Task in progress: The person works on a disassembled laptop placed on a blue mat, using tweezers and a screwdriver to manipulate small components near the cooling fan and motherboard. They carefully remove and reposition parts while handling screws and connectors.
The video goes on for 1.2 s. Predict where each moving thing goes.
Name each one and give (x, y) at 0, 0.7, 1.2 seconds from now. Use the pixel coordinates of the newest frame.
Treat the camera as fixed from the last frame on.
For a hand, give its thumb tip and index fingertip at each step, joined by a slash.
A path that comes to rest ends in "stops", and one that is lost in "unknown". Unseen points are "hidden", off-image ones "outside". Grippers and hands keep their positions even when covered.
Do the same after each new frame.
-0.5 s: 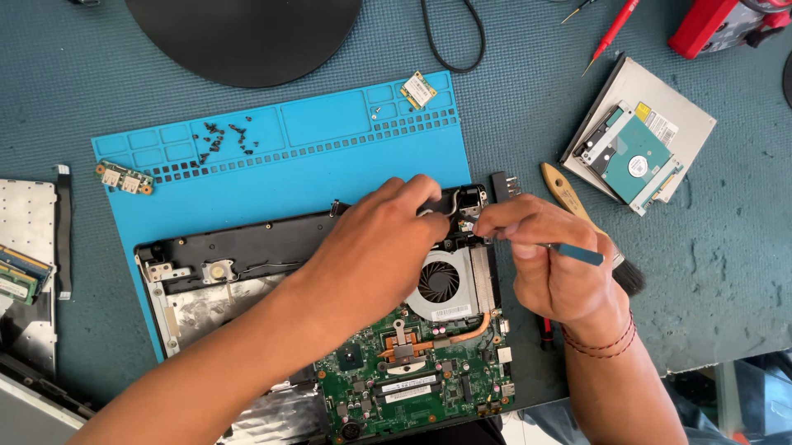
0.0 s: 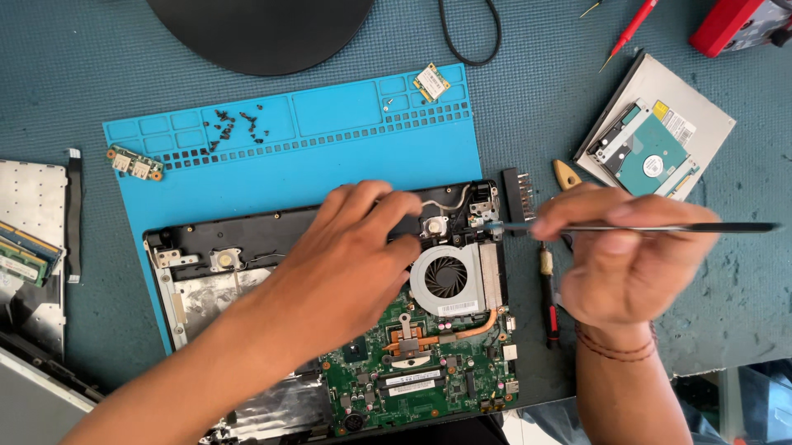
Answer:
metal tweezers: (637, 227) (516, 246) (480, 262)
left hand: (393, 270)/(393, 269) (404, 298)/(398, 298) (408, 308)/(401, 284)
right hand: (622, 236)/(627, 222) (515, 256)/(498, 242) (474, 269)/(481, 267)

